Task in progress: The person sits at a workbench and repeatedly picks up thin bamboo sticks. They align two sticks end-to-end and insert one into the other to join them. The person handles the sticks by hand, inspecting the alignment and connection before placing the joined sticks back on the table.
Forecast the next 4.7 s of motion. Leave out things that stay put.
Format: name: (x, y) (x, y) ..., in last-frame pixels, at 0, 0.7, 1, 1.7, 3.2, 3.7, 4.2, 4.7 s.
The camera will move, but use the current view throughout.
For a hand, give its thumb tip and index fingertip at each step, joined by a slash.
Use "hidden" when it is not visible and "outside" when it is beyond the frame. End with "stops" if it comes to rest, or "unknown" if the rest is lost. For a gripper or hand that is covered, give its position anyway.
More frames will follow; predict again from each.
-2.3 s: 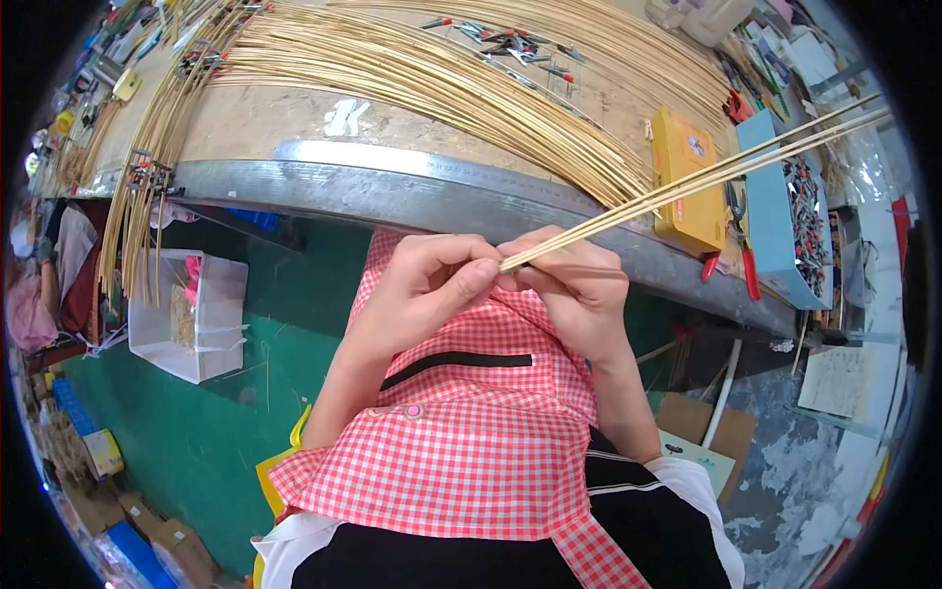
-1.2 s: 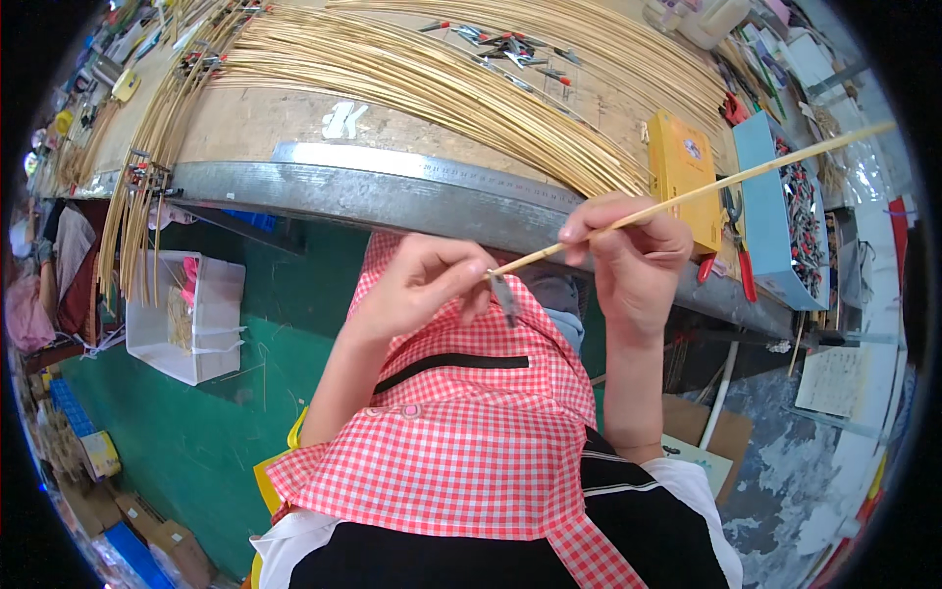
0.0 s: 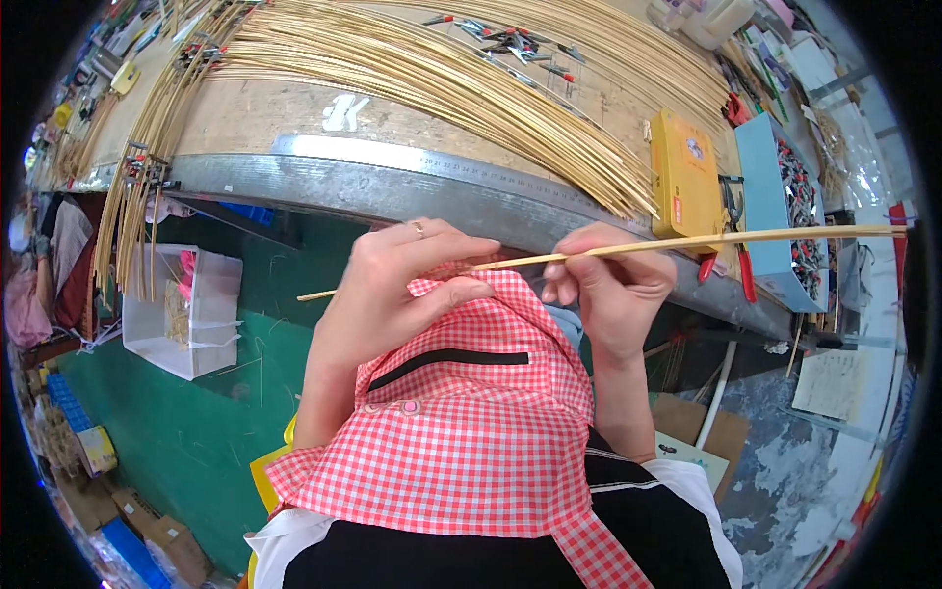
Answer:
bundle of thin bamboo sticks: (603, 250) (570, 179) (548, 177) (559, 196) (545, 244) (554, 259) (490, 207) (475, 198)
small metal spring clip: hidden hidden hidden hidden (320, 336) (311, 322) (303, 308) (298, 316)
red-tipped metal spring clip: (556, 71) (556, 64) (564, 58) (497, 239) hidden hidden hidden hidden
small metal spring clip: hidden hidden hidden hidden hidden hidden (527, 51) (559, 59)
left hand: (478, 280)/(486, 254) (455, 234)/(463, 235) (451, 231)/(458, 228) (470, 240)/(475, 231) (477, 272)/(481, 255) (480, 281)/(489, 279) (446, 237)/(452, 235) (439, 224)/(447, 225)
right hand: (565, 257)/(562, 244) (565, 70)/(562, 61) (573, 71)/(573, 62) (508, 251)/(498, 233) (583, 232)/(575, 216) (502, 278)/(495, 259) (535, 54)/(533, 48) (568, 69)/(564, 68)

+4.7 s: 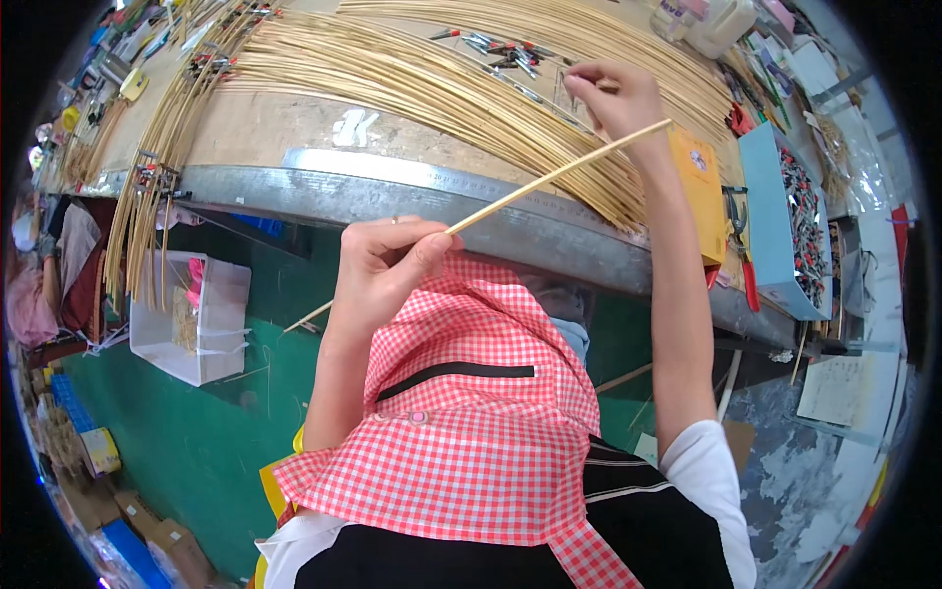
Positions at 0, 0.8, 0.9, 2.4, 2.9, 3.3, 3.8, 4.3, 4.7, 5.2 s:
bundle of thin bamboo sticks: (483, 214) (480, 226) (480, 227) (529, 265) (501, 269) (523, 220) (152, 90) (180, 125) (179, 117) (179, 117)
small metal spring clip: (309, 327) (300, 327) (300, 327) hidden (339, 306) (389, 247) (132, 162) (142, 179) (137, 185) (137, 185)
red-tipped metal spring clip: hidden hidden hidden (409, 309) (637, 294) (674, 271) (160, 17) hidden hidden hidden
small metal spring clip: (565, 74) (502, 241) (500, 242) (587, 282) (769, 284) (781, 295) hidden hidden hidden hidden
left hand: (448, 239)/(455, 240) (464, 239)/(466, 237) (465, 240)/(467, 237) (432, 235)/(452, 223) (233, 214)/(241, 196) (301, 235)/(293, 224) (98, 230)/(96, 225) (104, 222)/(102, 213) (297, 212)/(301, 184) (483, 268)/(499, 248)
right hand: (574, 83)/(570, 82) (510, 252)/(498, 230) (509, 252)/(497, 230) (627, 244)/(612, 242) (787, 275)/(777, 266) (788, 277)/(778, 263) (767, 247)/(757, 234) (753, 228)/(741, 216) (603, 160)/(607, 144) (613, 150)/(615, 149)

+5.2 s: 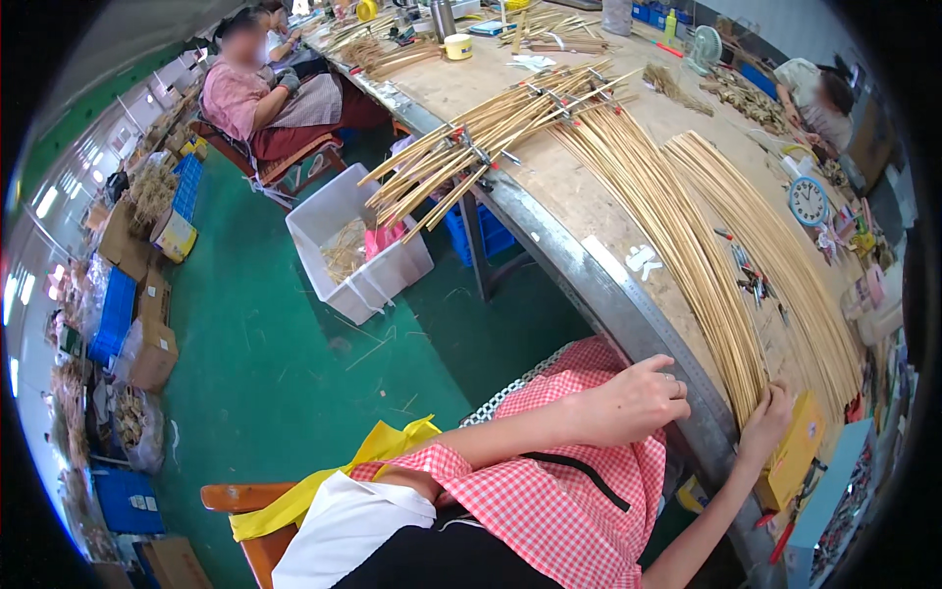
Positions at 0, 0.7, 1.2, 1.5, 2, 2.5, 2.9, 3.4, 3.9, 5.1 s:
bundle of thin bamboo sticks: hidden hidden hidden hidden (713, 294) (729, 377) (632, 291) (659, 366) (653, 373) (653, 383)
left hand: (666, 419)/(682, 413) (663, 415)/(677, 411) (658, 412)/(674, 406) (658, 412)/(673, 407) (657, 414)/(675, 408) (671, 407)/(691, 392) (649, 334)/(660, 324) (663, 351)/(674, 348) (659, 361)/(673, 358) (662, 371)/(678, 369)
right hand: (770, 391)/(771, 391) (775, 426)/(772, 431) (770, 438)/(769, 441) (780, 446)/(779, 447) (798, 494)/(797, 496) (756, 495)/(758, 497) (701, 456)/(702, 458) (750, 390)/(750, 391) (811, 362)/(808, 355) (827, 352)/(829, 349)

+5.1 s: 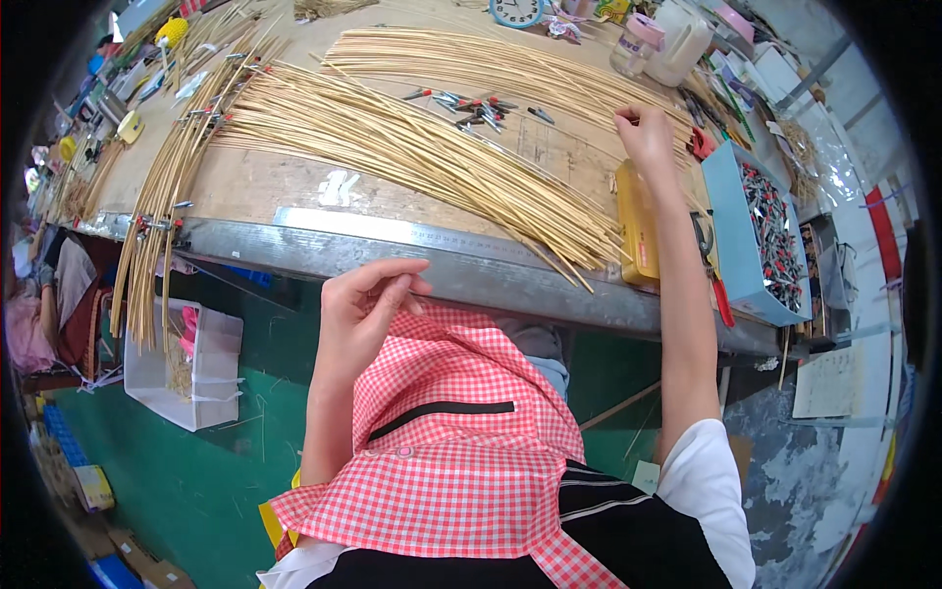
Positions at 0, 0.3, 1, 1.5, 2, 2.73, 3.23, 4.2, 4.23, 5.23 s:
bundle of thin bamboo sticks: (408, 297) (410, 295) (302, 254) (309, 251) (325, 264) (303, 240) (305, 244) (511, 161) (508, 166) (452, 134)
left hand: (407, 279)/(422, 264) (411, 279)/(424, 263) (350, 267)/(358, 255) (356, 270)/(364, 256) (363, 279)/(370, 272) (365, 267)/(375, 260) (366, 273)/(373, 265) (488, 236)/(486, 220) (486, 240)/(485, 223) (382, 227)/(386, 216)
right hand: (617, 116)/(620, 112) (636, 115)/(636, 111) (500, 300)/(488, 282) (474, 347)/(448, 307) (529, 233)/(535, 228) (506, 312)/(515, 307) (473, 340)/(473, 324) (500, 190)/(496, 174) (498, 199)/(494, 184) (447, 165)/(443, 174)

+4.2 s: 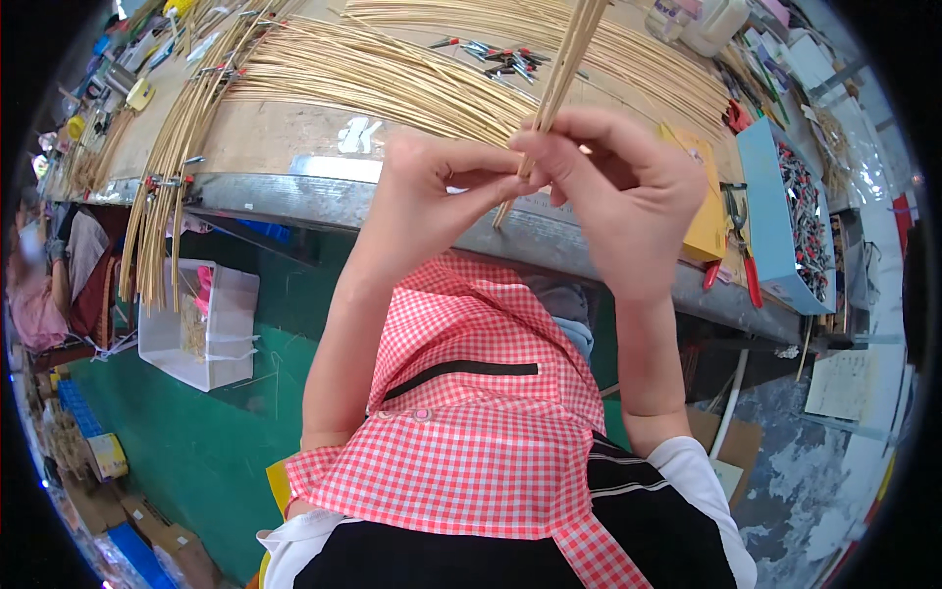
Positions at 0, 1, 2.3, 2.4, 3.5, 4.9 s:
bundle of thin bamboo sticks: (551, 106) (485, 74) (653, 140) (653, 141) (649, 210) (587, 218)
small metal spring clip: hidden hidden (563, 220) (561, 221) (448, 266) hidden
left hand: (522, 186)/(521, 168) (406, 170)/(411, 158) (481, 249)/(492, 242) (482, 250)/(493, 243) (449, 256)/(458, 219) (464, 266)/(472, 265)
right hand: (540, 138)/(536, 121) (480, 105)/(475, 116) (574, 230)/(555, 204) (572, 229)/(554, 202) (585, 216)/(577, 203) (515, 240)/(503, 223)

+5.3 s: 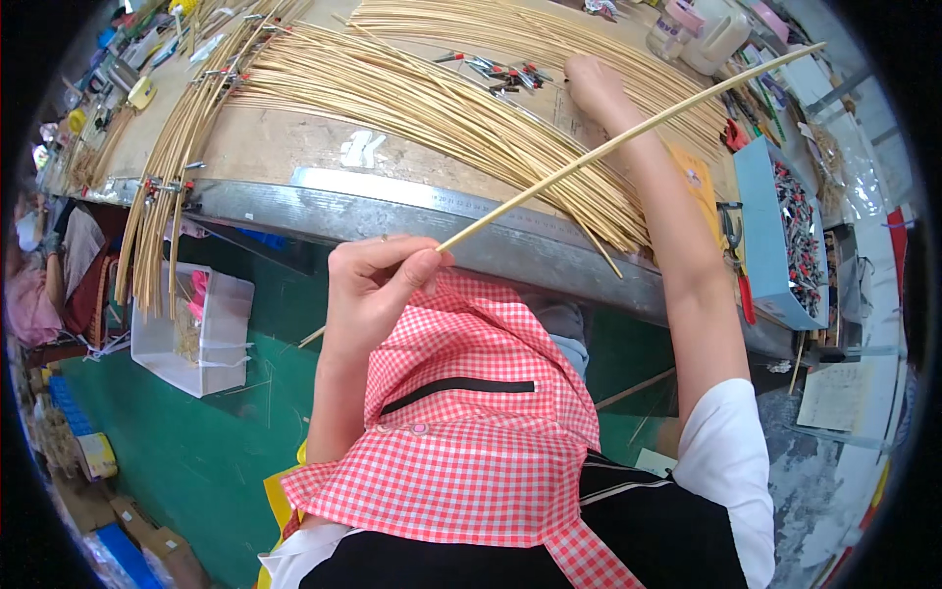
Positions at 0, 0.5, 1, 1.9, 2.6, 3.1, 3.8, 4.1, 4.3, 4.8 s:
bundle of thin bamboo sticks: (567, 169) (555, 159) (570, 236) (598, 274) (563, 277) (495, 255) (495, 226) (486, 249) (504, 258) (515, 261)
small metal spring clip: hidden hidden (344, 333) hidden (343, 351) (331, 345) (314, 337) (305, 341) (318, 337) (328, 339)
black-tipped metal spring clip: (571, 80) (501, 211) (505, 286) (484, 318) (441, 331) (404, 341) hidden hidden hidden hidden
small metal spring clip: hidden hidden hidden hidden hidden hidden (554, 91) (569, 184) (518, 305) (513, 283)
left hand: (437, 255)/(445, 253) (434, 246)/(442, 247) (472, 275)/(475, 266) (471, 286)/(476, 274) (482, 303)/(483, 291) (452, 290)/(461, 285) (442, 266)/(447, 260) (458, 268)/(465, 260) (473, 274)/(480, 266) (482, 279)/(486, 270)
right hand: (575, 78)/(573, 76) (509, 210)/(505, 190) (514, 299)/(507, 276) (549, 286)/(546, 267) (554, 281)/(554, 262) (491, 270)/(475, 252) (558, 88)/(560, 84) (576, 188)/(563, 196) (524, 297)/(502, 282) (521, 295)/(505, 272)

